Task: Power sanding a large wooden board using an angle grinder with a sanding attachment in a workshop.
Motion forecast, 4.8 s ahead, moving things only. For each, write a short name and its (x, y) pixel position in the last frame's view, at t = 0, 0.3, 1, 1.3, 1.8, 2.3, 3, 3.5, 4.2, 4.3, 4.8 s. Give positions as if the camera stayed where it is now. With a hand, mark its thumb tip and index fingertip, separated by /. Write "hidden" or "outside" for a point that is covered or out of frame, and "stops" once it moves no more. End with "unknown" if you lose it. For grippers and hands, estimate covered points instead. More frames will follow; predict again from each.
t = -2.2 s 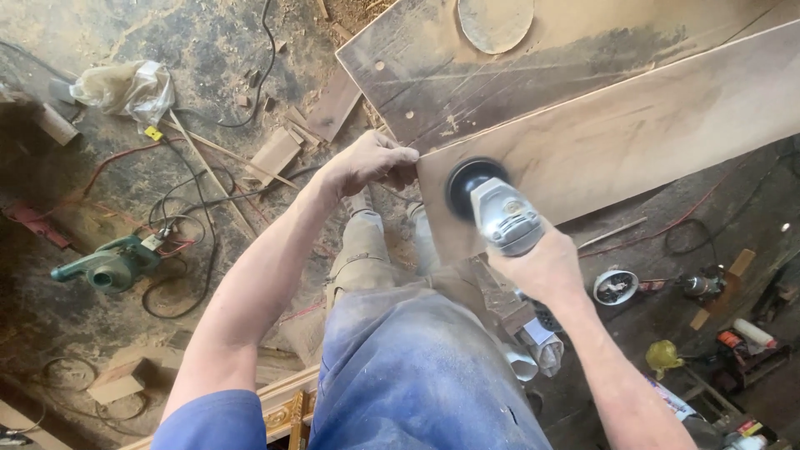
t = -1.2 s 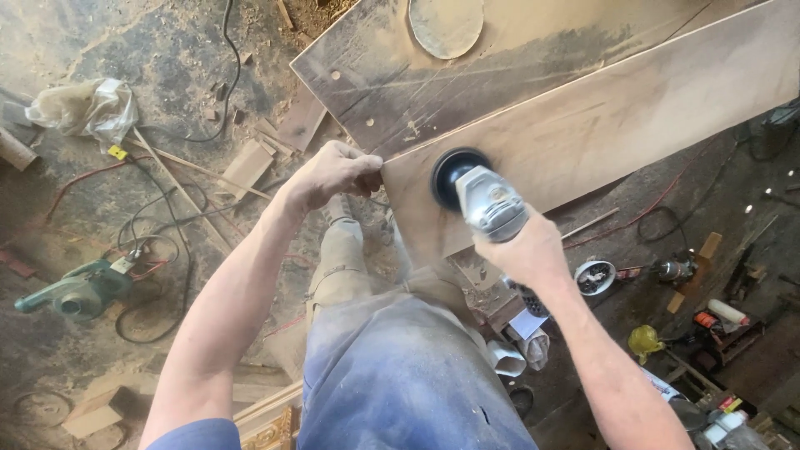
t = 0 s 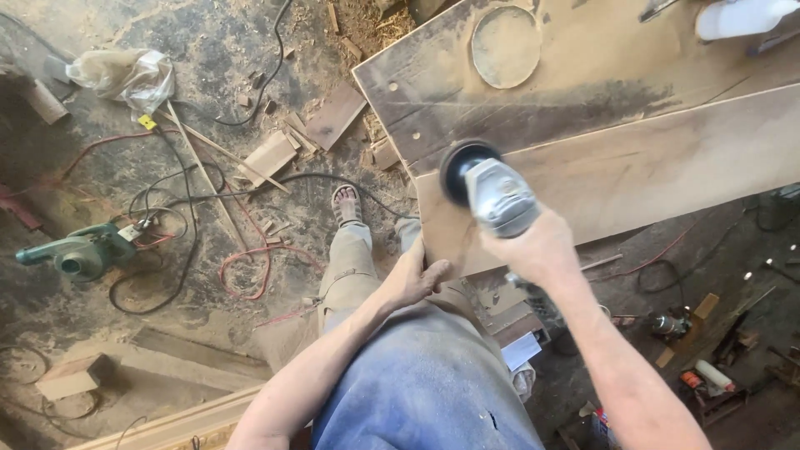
angle grinder with sanding disc: (502, 206) (494, 213) (707, 206) (652, 211) (587, 234) (540, 247) (601, 260) (574, 268) (520, 288) (494, 298) (470, 306)
long light wooden board: (631, 169) (630, 173) (649, 171) (645, 170) (640, 175) (641, 178) (632, 181) (625, 181) (606, 191) (605, 196) (606, 200)
left hand: (450, 262)/(441, 254) (451, 261)/(442, 263) (417, 177)/(425, 173) (418, 180)/(425, 174) (424, 179)/(426, 175) (422, 180)/(427, 174) (421, 177)/(426, 173) (419, 173)/(422, 170) (424, 176)/(428, 175) stops
right hand: (469, 247)/(504, 230) (468, 244)/(501, 228) (674, 222)/(682, 213) (620, 228)/(629, 219) (550, 257)/(576, 248) (513, 275)/(538, 266) (562, 282)/(579, 276) (543, 289)/(564, 284) (499, 310)/(519, 300) (477, 323)/(501, 306) (458, 332)/(485, 317)

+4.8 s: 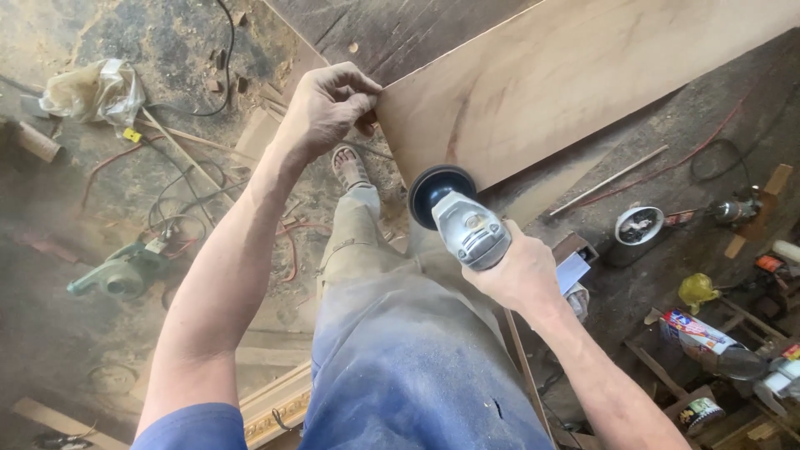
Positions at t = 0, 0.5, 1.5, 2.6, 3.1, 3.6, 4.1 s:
angle grinder with sanding disc: (474, 235) (660, 132) (583, 116) (713, 4) outside (710, 256) (686, 297)
long light wooden board: (606, 58) (626, 36) (623, 38) (648, 17) (609, 25) (622, 23) (539, 90)
left hand: (377, 98)/(380, 100) (379, 101)/(384, 96) (373, 130)/(380, 110) (440, 213)/(438, 225) (397, 199)/(391, 219) (389, 185)/(424, 159) (334, 224)/(321, 223)
right hand: (464, 266)/(494, 244) (614, 151)/(643, 141) (546, 160)/(571, 150) (668, 50)/(685, 40) outside (702, 244)/(697, 245) (688, 280)/(674, 282)

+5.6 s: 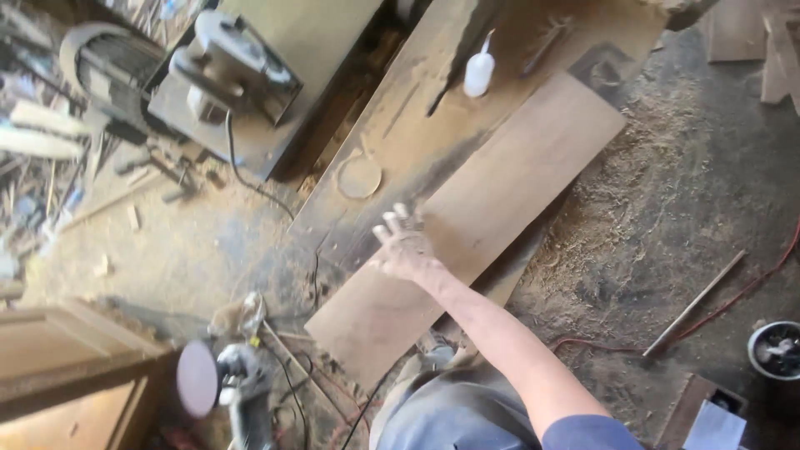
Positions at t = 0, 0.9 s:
angle grinder with sanding disc: (242, 394) (418, 185)
long light wooden board: (472, 219) (498, 206)
left hand: (321, 401)/(287, 374) (402, 229)/(397, 190)
right hand: (371, 269)/(374, 234) (570, 176)/(573, 195)

